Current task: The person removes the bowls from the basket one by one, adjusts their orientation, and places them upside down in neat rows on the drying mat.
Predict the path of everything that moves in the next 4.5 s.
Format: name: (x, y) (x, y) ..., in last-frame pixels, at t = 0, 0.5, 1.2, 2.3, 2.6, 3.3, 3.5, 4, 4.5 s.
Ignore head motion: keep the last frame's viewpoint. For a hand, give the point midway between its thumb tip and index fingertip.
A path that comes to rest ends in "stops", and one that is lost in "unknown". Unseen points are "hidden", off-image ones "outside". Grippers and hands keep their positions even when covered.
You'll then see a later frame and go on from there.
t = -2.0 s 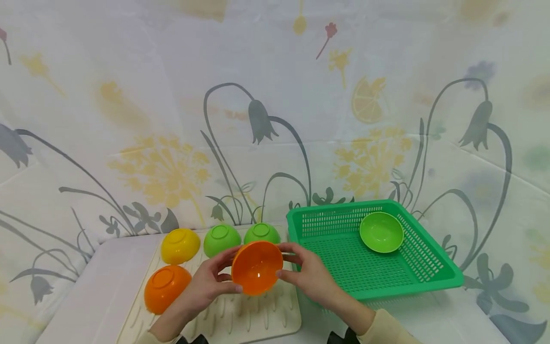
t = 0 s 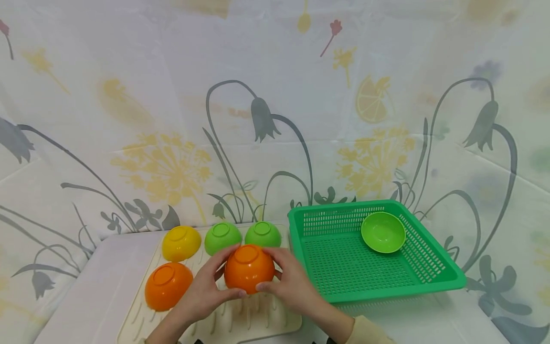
orange plastic bowl: (249, 269) (239, 272) (227, 275) (217, 278) stops
left hand: (248, 265) (239, 268) (227, 271) (220, 267) stops
right hand: (259, 264) (250, 267) (236, 269) (231, 278) (235, 275) (272, 234) (299, 218) (364, 193) (391, 204)

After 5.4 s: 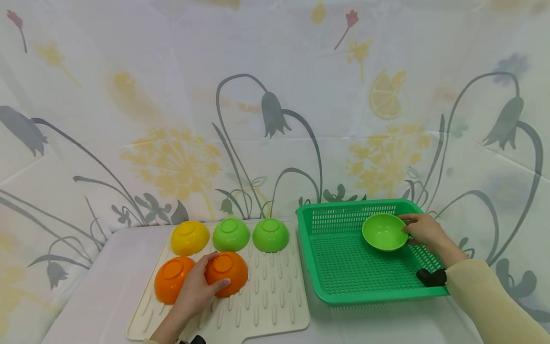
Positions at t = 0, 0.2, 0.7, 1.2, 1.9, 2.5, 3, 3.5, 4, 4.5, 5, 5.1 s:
green plastic bowl: (385, 232) (386, 229) (388, 220) (381, 219) (350, 236) (322, 255) (298, 262) (276, 263) (270, 264) stops
left hand: (227, 265) (226, 265) (227, 265) (227, 265) (228, 264) (228, 261) (242, 256) (254, 256) (253, 255) (254, 258) stops
right hand: (402, 223) (404, 221) (405, 213) (397, 209) (365, 221) (337, 237) (315, 244) (296, 246) stops

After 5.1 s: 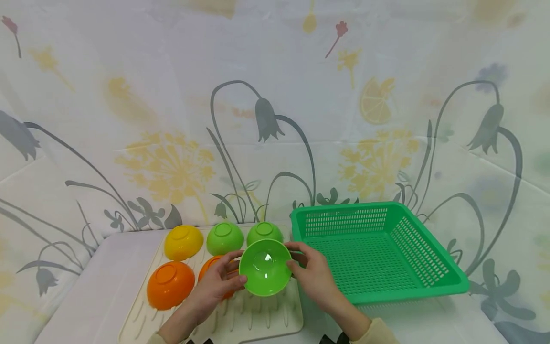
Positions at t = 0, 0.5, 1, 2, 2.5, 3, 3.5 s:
left hand: (251, 261) (252, 262) (252, 265) (256, 263) (253, 261) (258, 271) (259, 272)
right hand: (287, 251) (285, 250) (282, 247) (277, 254) (273, 258) (270, 262) (268, 266)

